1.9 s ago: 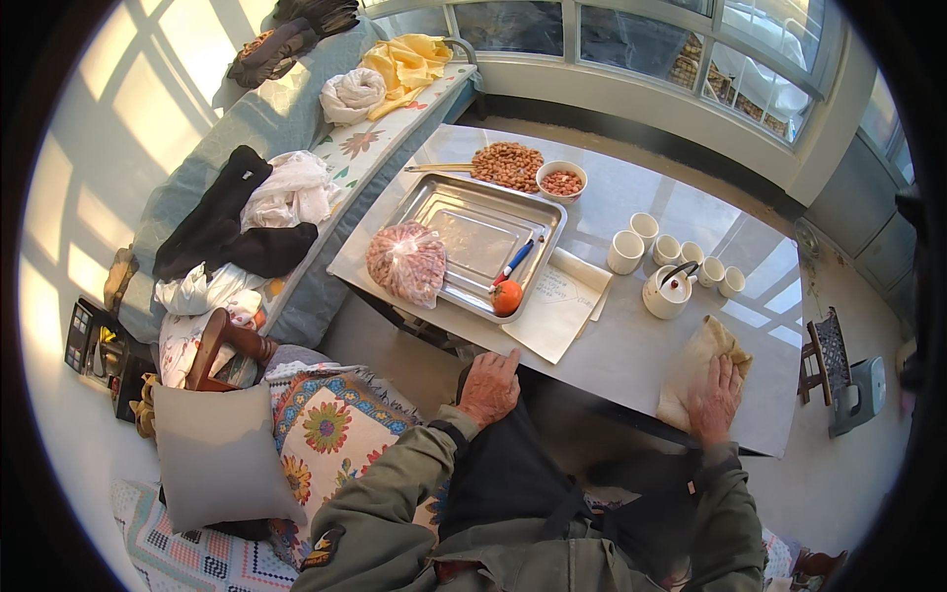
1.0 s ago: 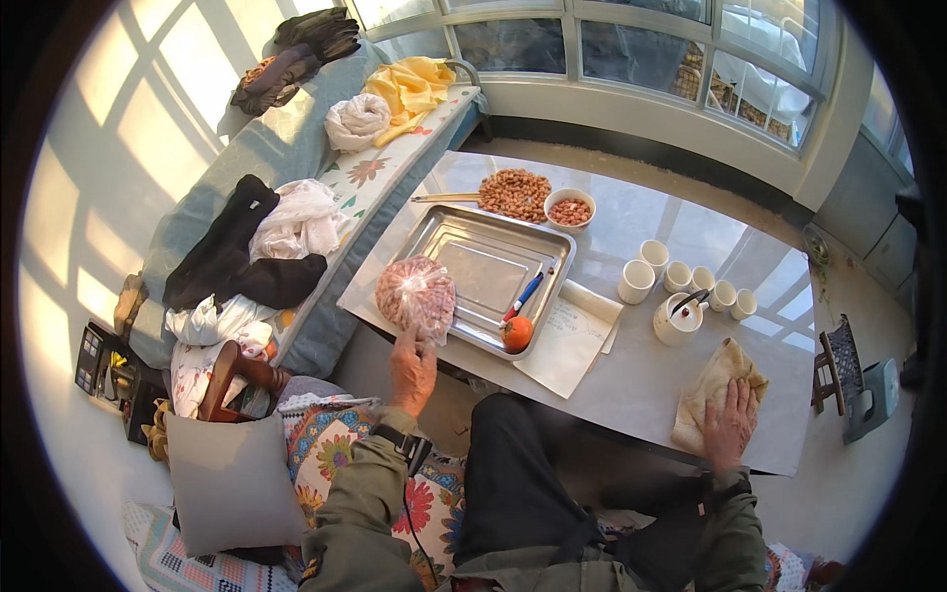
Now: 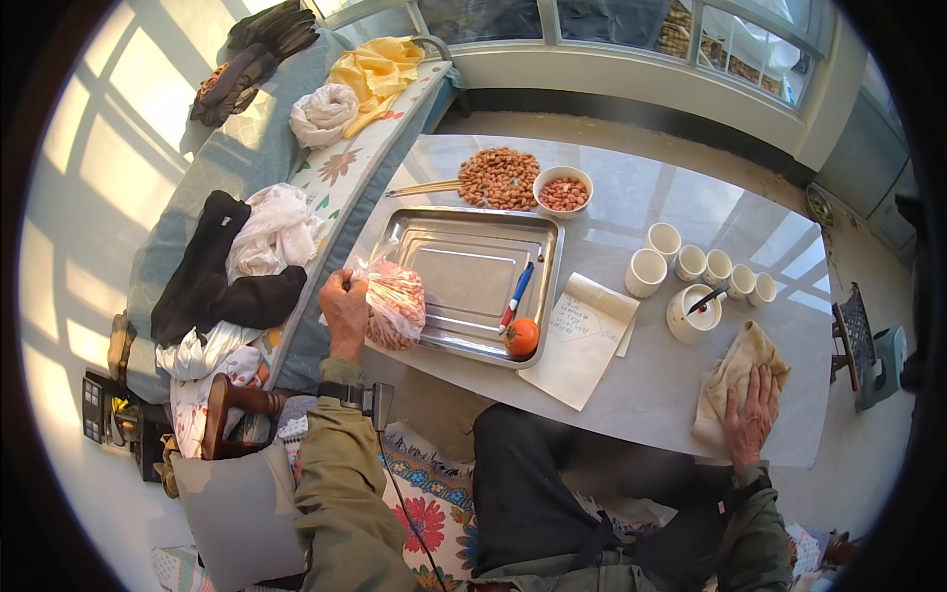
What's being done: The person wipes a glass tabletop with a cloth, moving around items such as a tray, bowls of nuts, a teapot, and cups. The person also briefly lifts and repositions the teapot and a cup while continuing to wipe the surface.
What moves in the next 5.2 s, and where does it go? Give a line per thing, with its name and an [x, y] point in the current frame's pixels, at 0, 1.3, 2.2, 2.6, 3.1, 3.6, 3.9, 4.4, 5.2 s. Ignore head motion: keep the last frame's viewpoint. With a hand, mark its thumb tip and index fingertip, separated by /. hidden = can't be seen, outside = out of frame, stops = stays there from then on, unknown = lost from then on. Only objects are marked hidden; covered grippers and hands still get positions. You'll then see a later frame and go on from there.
plastic bag of peanuts: [389, 305] [421, 276] [399, 263] [397, 261] [397, 246] stops
steel tray: [466, 284] [457, 280] [409, 288] [401, 290] [397, 273] stops
paper notepad: [580, 340] [580, 340] [580, 340] [580, 340] [580, 340] [580, 340] [573, 325] [498, 302] [498, 306]
left hand: [360, 279]/[358, 275] [457, 334]/[460, 338] [335, 337]/[329, 321] [443, 382]/[430, 366] [432, 364]/[422, 354] [504, 382]/[502, 361] [588, 391]/[600, 366] [515, 356]/[521, 331] [540, 430]/[548, 419]

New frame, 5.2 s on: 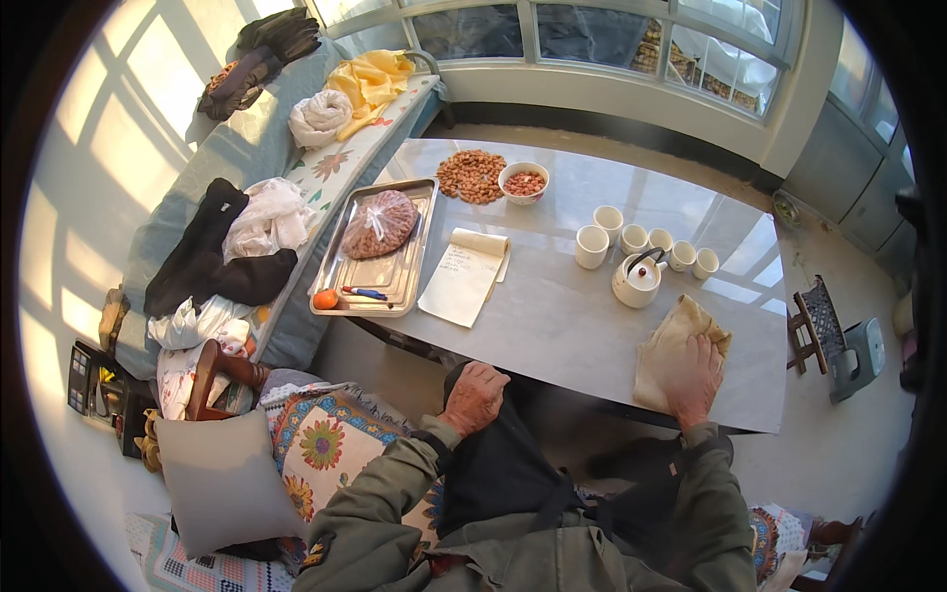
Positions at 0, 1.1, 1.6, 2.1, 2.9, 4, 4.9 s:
beige wiping cloth: [678, 354] [632, 365] [682, 360] [745, 366] [728, 358] [644, 357] [723, 367]
right hand: [671, 363]/[694, 339] [623, 379]/[643, 347] [677, 372]/[695, 344] [742, 368]/[759, 349] [722, 359]/[743, 341] [632, 369]/[653, 341] [716, 373]/[736, 353]

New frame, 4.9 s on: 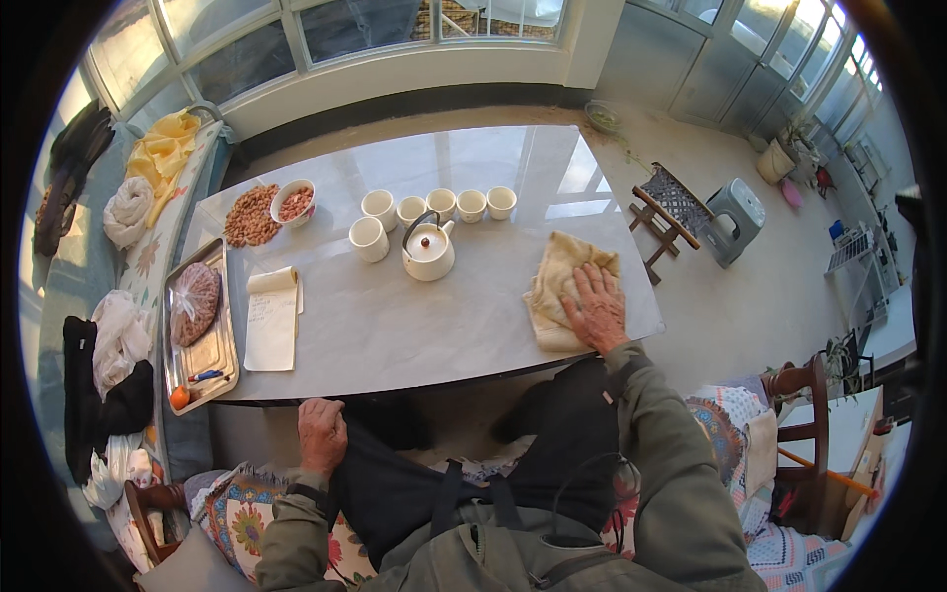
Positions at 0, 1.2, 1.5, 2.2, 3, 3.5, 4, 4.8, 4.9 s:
beige wiping cloth: [570, 292] [447, 337] [433, 349] [405, 347] [348, 314] [360, 339] [438, 346] [386, 366] [399, 363]
left hand: [339, 413]/[341, 406] [350, 413]/[350, 402] [368, 409]/[364, 389] [432, 357]/[421, 323] [368, 313]/[356, 284] [384, 341]/[369, 308] [468, 366]/[457, 326] [415, 408]/[416, 356] [426, 407]/[430, 356]
right hand: [565, 301]/[579, 272] [440, 356]/[447, 317] [432, 358]/[432, 324] [543, 312]/[549, 289] stops

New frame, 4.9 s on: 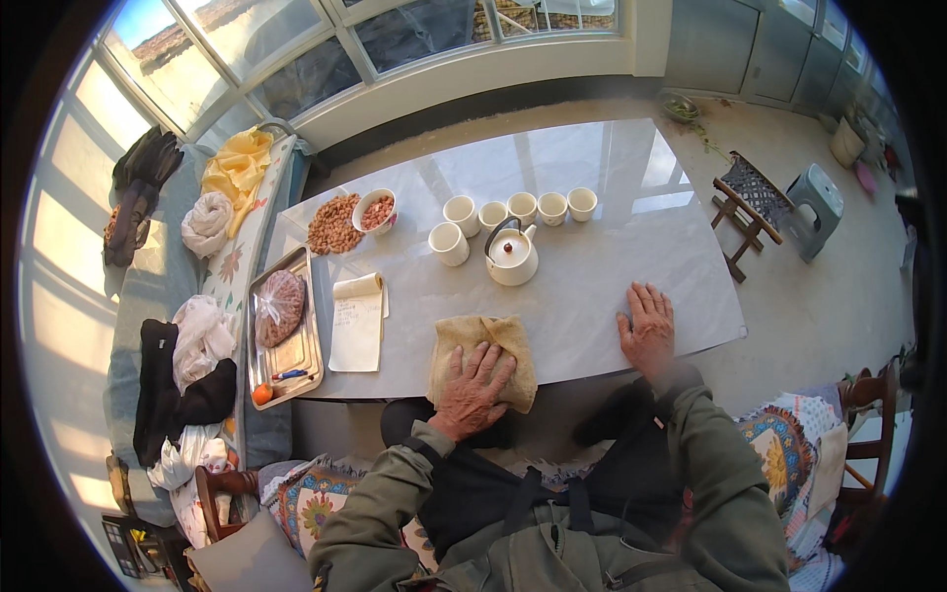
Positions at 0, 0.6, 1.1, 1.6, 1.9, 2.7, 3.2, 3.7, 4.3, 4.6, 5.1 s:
beige wiping cloth: [482, 366] [569, 353] [458, 371] [462, 368] [510, 360] [524, 360] [461, 370] [542, 355] [570, 351] stops
left hand: [507, 409]/[514, 359] [584, 387]/[604, 347] [476, 409]/[487, 362] [487, 408]/[492, 361] [530, 401]/[544, 354] [537, 402]/[557, 356] [487, 407]/[490, 359] [559, 396]/[577, 348] [591, 389]/[603, 343] [501, 343]/[495, 315] [363, 329]/[344, 311]

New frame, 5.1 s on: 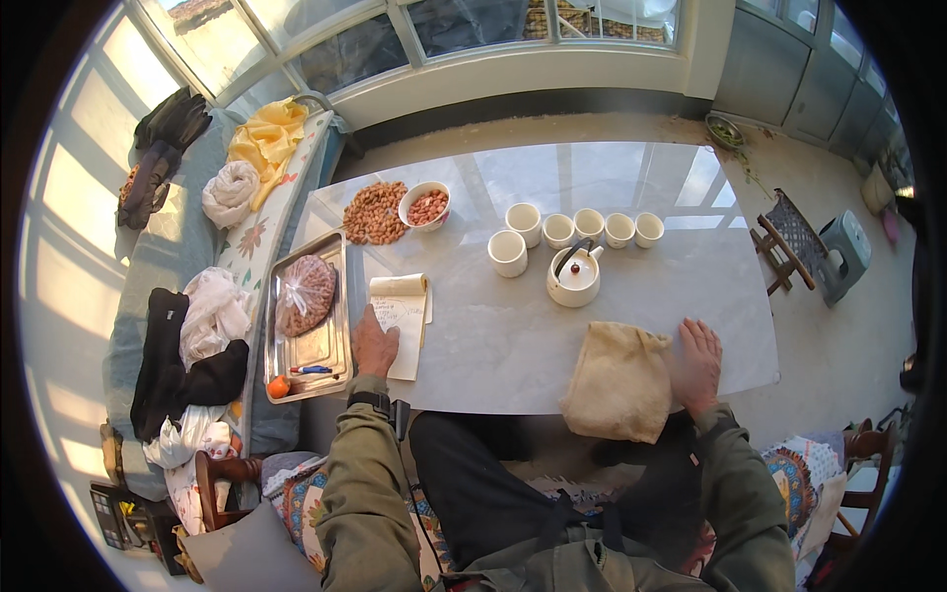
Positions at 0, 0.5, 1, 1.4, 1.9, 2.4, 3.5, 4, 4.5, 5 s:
paper notepad: [397, 326] [465, 351] stops
white teapot with dark handle: [573, 278] [573, 278] [573, 278] [575, 285] [482, 308] [377, 290] [365, 277] stops
large white cup: [507, 253] [507, 253] [507, 253] [507, 253] [507, 253] [507, 253] [507, 253] [507, 252] [432, 261] [400, 247]
left hand: [396, 329]/[376, 307] [459, 361]/[443, 338] [548, 302]/[538, 269] [576, 280]/[573, 281] [458, 300]/[464, 307] [359, 285]/[367, 294] [457, 305]/[448, 281] [513, 275]/[505, 266] [439, 279]/[430, 272] [450, 280]/[448, 264]

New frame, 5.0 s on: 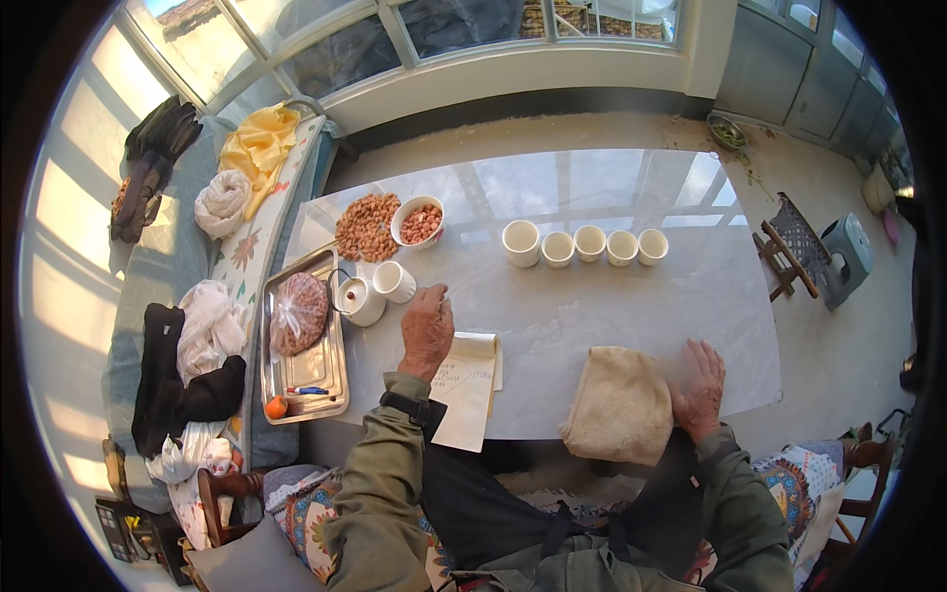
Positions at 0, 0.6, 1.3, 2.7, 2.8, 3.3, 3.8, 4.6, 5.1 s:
beige wiping cloth: [618, 406] [618, 406] [618, 406] [618, 406] [618, 406] [618, 406] [623, 401] [547, 393] [545, 389]
large white cup: [521, 243] [519, 242] [430, 296] [388, 301] stops
left hand: [446, 301]/[443, 284] [530, 265]/[521, 256] [440, 309]/[431, 308] [400, 306]/[391, 313] [400, 305]/[390, 308] [467, 361]/[460, 339] [647, 419]/[661, 381] [567, 397]/[564, 366] [564, 385]/[558, 356]

